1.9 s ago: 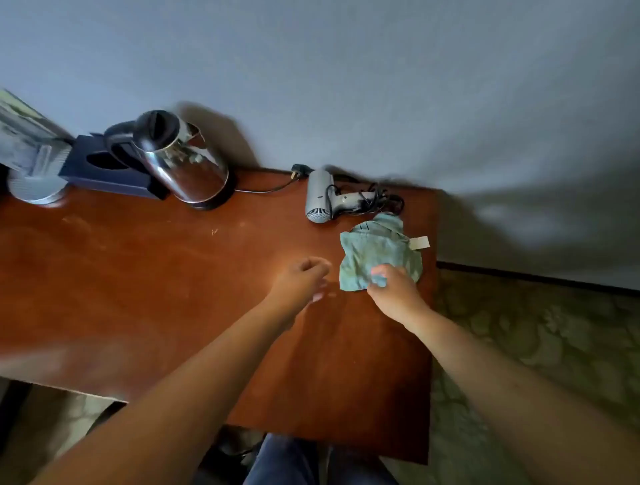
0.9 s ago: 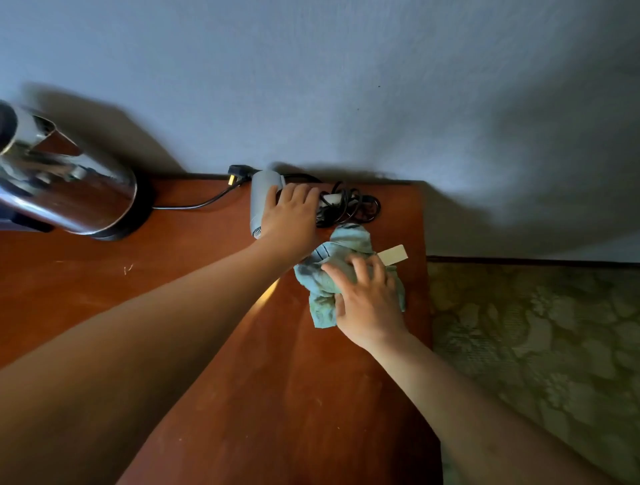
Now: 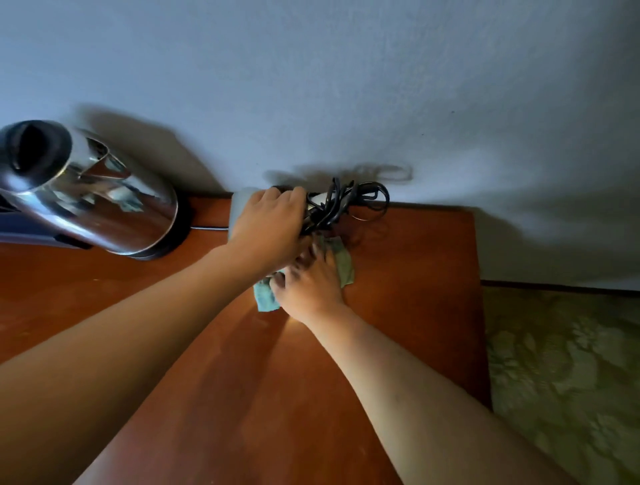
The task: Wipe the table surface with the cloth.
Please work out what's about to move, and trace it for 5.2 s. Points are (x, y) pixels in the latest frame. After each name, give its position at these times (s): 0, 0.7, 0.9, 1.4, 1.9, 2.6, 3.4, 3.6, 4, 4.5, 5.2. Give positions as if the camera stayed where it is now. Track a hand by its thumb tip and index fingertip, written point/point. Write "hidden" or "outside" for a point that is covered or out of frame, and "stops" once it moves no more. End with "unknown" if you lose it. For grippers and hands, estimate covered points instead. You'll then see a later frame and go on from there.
light green cleaning cloth: (305, 270) (378, 245) (275, 283) (416, 246) (313, 341) (433, 325) (322, 310) (293, 273) (291, 289) (238, 241) (276, 242)
silver hair dryer with black cord: (275, 212) (280, 208) (253, 207) (283, 223) (309, 233) (378, 238) (386, 242) stops
left hand: (312, 234)/(297, 208) (314, 219)/(302, 199) (295, 221)/(275, 199) (325, 234)/(309, 208) (346, 251)/(333, 230) (411, 258)/(404, 235) (333, 267)/(328, 231) (265, 271)/(265, 242) (265, 293)/(268, 282) (214, 262)/(214, 224) (259, 275)/(261, 237)
right hand: (282, 285)/(288, 266) (361, 259)/(364, 230) (258, 302)/(250, 269) (415, 269)/(416, 237) (313, 362)/(291, 334) (434, 356)/(423, 319) (297, 327)/(297, 303) (277, 307)/(275, 266) (276, 329)/(278, 288) (210, 268)/(223, 223) (262, 278)/(270, 234)

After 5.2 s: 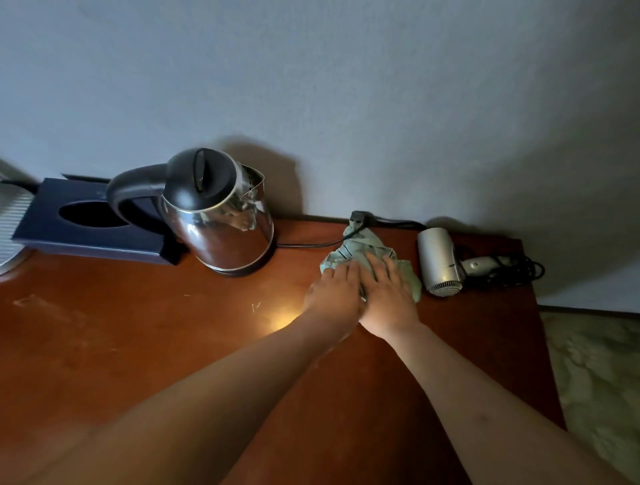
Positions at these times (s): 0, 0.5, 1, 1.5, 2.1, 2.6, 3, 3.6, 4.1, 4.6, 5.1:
light green cleaning cloth: (368, 262) (307, 297) (239, 318) (245, 318) (266, 329) (272, 331) (284, 329) (267, 315) (268, 243) (218, 246) (275, 293)
steel electric kettle with black handle: (218, 212) (218, 212) (218, 212) (223, 215) (264, 218) (311, 223) (371, 229) (384, 232) (385, 238) stops
left hand: (358, 292)/(355, 257) (278, 300)/(282, 293) (156, 275)/(147, 277) (152, 238)/(154, 215) (195, 246)/(207, 218) (241, 247)/(254, 224) (304, 247)/(320, 228) (313, 243)/(304, 226) (241, 247)/(253, 228) (207, 257)/(197, 235) (273, 307)/(263, 273)
right hand: (352, 294)/(357, 254) (278, 327)/(286, 279) (228, 340)/(221, 306) (236, 339)/(227, 304) (263, 351)/(252, 320) (272, 353)/(261, 323) (282, 354)/(274, 323) (264, 328)/(256, 297) (234, 272)/(258, 232) (190, 277)/(198, 227) (251, 336)/(266, 276)

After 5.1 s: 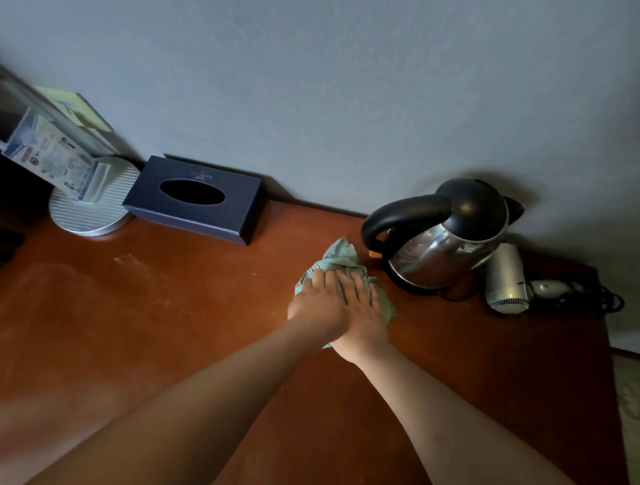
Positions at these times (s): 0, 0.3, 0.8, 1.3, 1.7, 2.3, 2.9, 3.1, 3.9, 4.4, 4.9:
light green cleaning cloth: (340, 285) (349, 298) (296, 241) (280, 244) (300, 250) (175, 243) (224, 228) (160, 241) (316, 308) (303, 337) (231, 315)
dark blue tissue box: (193, 197) (193, 197) (193, 197) (190, 197) (181, 187) (154, 165) (148, 159) (145, 165) (276, 211) (310, 222) (322, 228)
left hand: (338, 297)/(331, 265) (347, 308)/(344, 277) (277, 256)/(291, 224) (210, 227)/(216, 204) (207, 218)/(211, 186) (172, 195)/(180, 162) (158, 187)/(167, 155) (154, 196)/(164, 158) (290, 246)/(299, 222) (324, 255)/(333, 234) (290, 249)/(302, 222)
right hand: (312, 321)/(332, 268) (321, 330)/(341, 295) (270, 270)/(291, 224) (261, 262)/(267, 240) (281, 256)/(298, 233) (174, 246)/(170, 224) (200, 224)/(219, 229) (140, 242)/(155, 234) (307, 331)/(305, 296) (292, 360)/(284, 328) (223, 323)/(220, 296)

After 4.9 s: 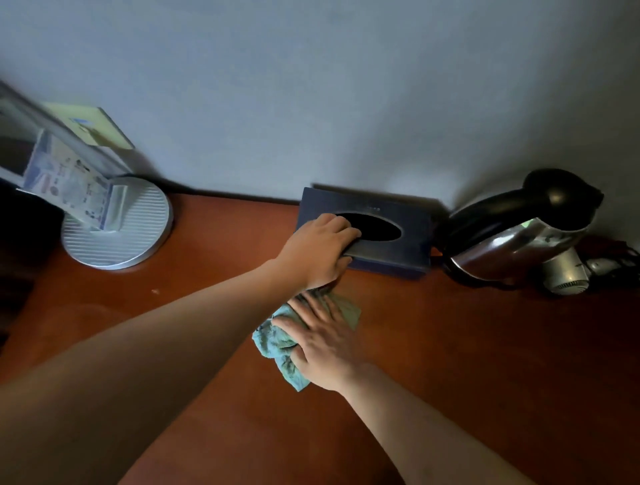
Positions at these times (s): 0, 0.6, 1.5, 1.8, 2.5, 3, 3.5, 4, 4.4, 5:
light green cleaning cloth: (298, 335) (213, 266) (163, 286) (163, 286) (164, 314) (170, 336) (184, 334) (156, 310) (119, 239) (70, 224)
silver desk lamp with round base: (117, 224) (117, 224) (109, 224) (114, 225) (134, 231) (185, 235) (225, 238) stops
left hand: (353, 258)/(358, 228) (93, 222)/(95, 223) outside outside outside/(18, 167) (60, 154)/(87, 169) (125, 151)/(145, 168) (120, 197)/(133, 199) (94, 236)/(117, 233) (40, 243)/(56, 219)
right hand: (295, 345)/(279, 317) (199, 288)/(192, 263) (163, 310)/(146, 289) (164, 311)/(146, 289) (167, 335)/(153, 323) (173, 358)/(158, 346) (178, 353)/(159, 339) (140, 340)/(143, 317) (113, 275)/(120, 239) (58, 252)/(63, 226)

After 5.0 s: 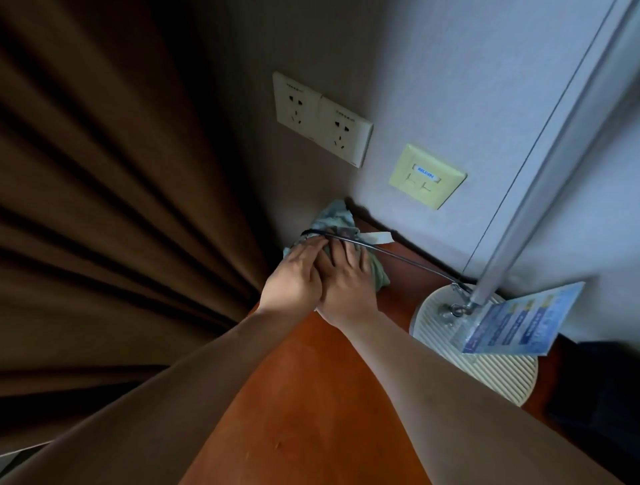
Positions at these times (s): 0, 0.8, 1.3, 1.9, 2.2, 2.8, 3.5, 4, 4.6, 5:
light green cleaning cloth: (335, 252) (349, 299) (304, 302) (306, 298) (357, 418) outside (270, 339) outside outside (222, 386)
left hand: (310, 264)/(322, 240) (340, 308)/(351, 286) (292, 318)/(304, 292) (298, 315)/(303, 286) (348, 445)/(350, 398) outside/(373, 466) (257, 364)/(256, 324) outside/(293, 474) outside/(277, 484) (211, 423)/(206, 373)
right hand: (312, 275)/(322, 247) (318, 330)/(337, 294) (279, 343)/(296, 293) (285, 340)/(293, 281) (333, 477)/(343, 401) outside/(363, 460) (251, 393)/(250, 320) outside/(277, 484) outside/(259, 483) (210, 444)/(193, 375)

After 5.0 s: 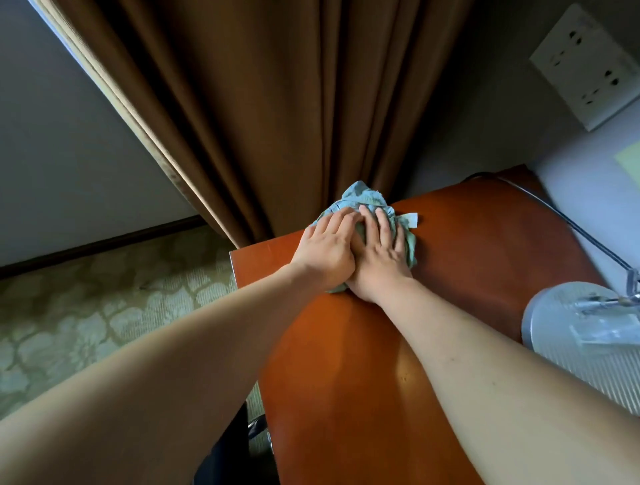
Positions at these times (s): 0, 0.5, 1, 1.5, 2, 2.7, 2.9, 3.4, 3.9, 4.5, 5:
light green cleaning cloth: (365, 228) (354, 261) (321, 361) (292, 263) (281, 269) (295, 388) (289, 354) (271, 264) (288, 311) outside outside
left hand: (346, 245)/(357, 214) (337, 282)/(346, 247) (300, 394)/(315, 349) (271, 287)/(285, 255) (261, 289)/(271, 258) (277, 420)/(288, 374) (270, 385)/(282, 343) (254, 276)/(259, 246) (271, 329)/(277, 293) outside outside/(388, 484)
right hand: (333, 261)/(351, 208) (321, 302)/(342, 241) (294, 406)/(305, 344) (270, 296)/(271, 245) (254, 308)/(259, 250) (271, 434)/(273, 371) (265, 400)/(267, 336) (244, 299)/(248, 242) (259, 356)/(268, 291) outside outside

